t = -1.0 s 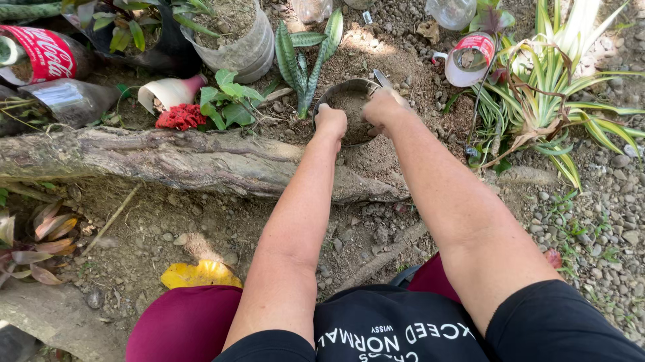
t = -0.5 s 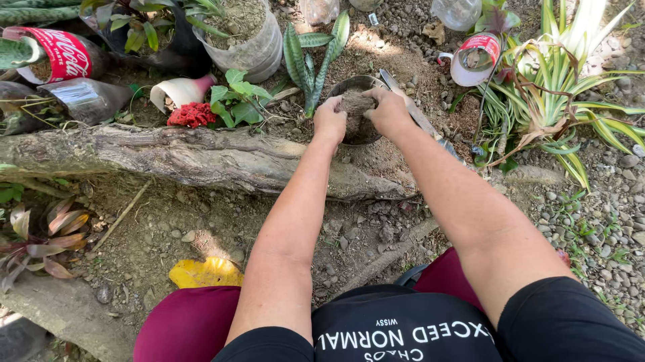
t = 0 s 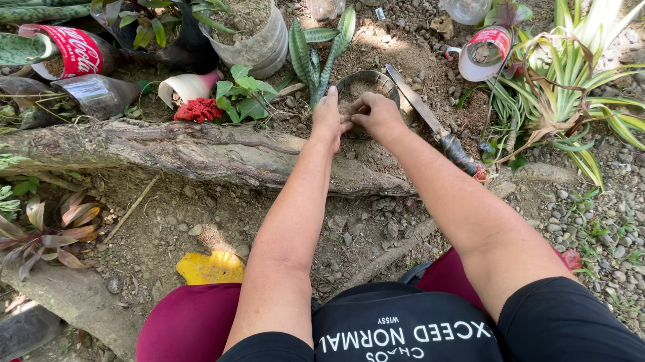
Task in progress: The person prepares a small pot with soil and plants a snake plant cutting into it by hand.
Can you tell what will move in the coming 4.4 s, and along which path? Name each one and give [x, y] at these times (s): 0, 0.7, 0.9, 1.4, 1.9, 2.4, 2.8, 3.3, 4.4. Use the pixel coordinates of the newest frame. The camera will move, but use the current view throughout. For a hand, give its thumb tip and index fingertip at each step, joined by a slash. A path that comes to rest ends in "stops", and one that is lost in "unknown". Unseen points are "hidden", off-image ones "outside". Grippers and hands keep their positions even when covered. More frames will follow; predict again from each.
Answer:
small round dark pot with soil: [365, 103] [365, 107] [361, 107] [363, 105] [351, 97] [361, 98] stops
left hand: [330, 89]/[339, 94] [362, 117]/[364, 109] [365, 129]/[367, 122] [329, 106]/[317, 84] [344, 131]/[334, 121] [339, 127]/[331, 113] [343, 128]/[330, 110] [342, 127]/[328, 109] [346, 129]/[328, 115]
right hand: [355, 119]/[357, 110] [408, 86]/[405, 79] [396, 95]/[389, 92] [356, 132]/[355, 122] [397, 71]/[396, 66] [349, 82]/[363, 85] [336, 108]/[357, 87] [360, 91]/[361, 85] [349, 103]/[349, 92]

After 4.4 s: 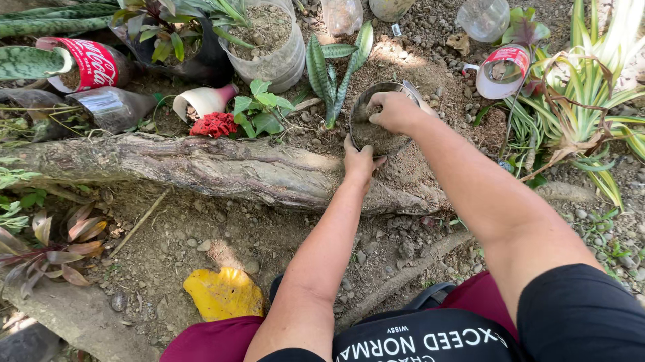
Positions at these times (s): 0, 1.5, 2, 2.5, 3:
small round dark pot with soil: [382, 119] [374, 117] [375, 124] [366, 130] [370, 124]
left hand: [368, 148]/[349, 133] [349, 139]/[344, 121] [375, 148]/[374, 132] [326, 128]/[327, 112] [324, 134]/[321, 120]
right hand: [372, 122]/[371, 110] [373, 117]/[375, 107] [380, 116]/[376, 107] [354, 124]/[350, 117] [340, 146]/[340, 137]

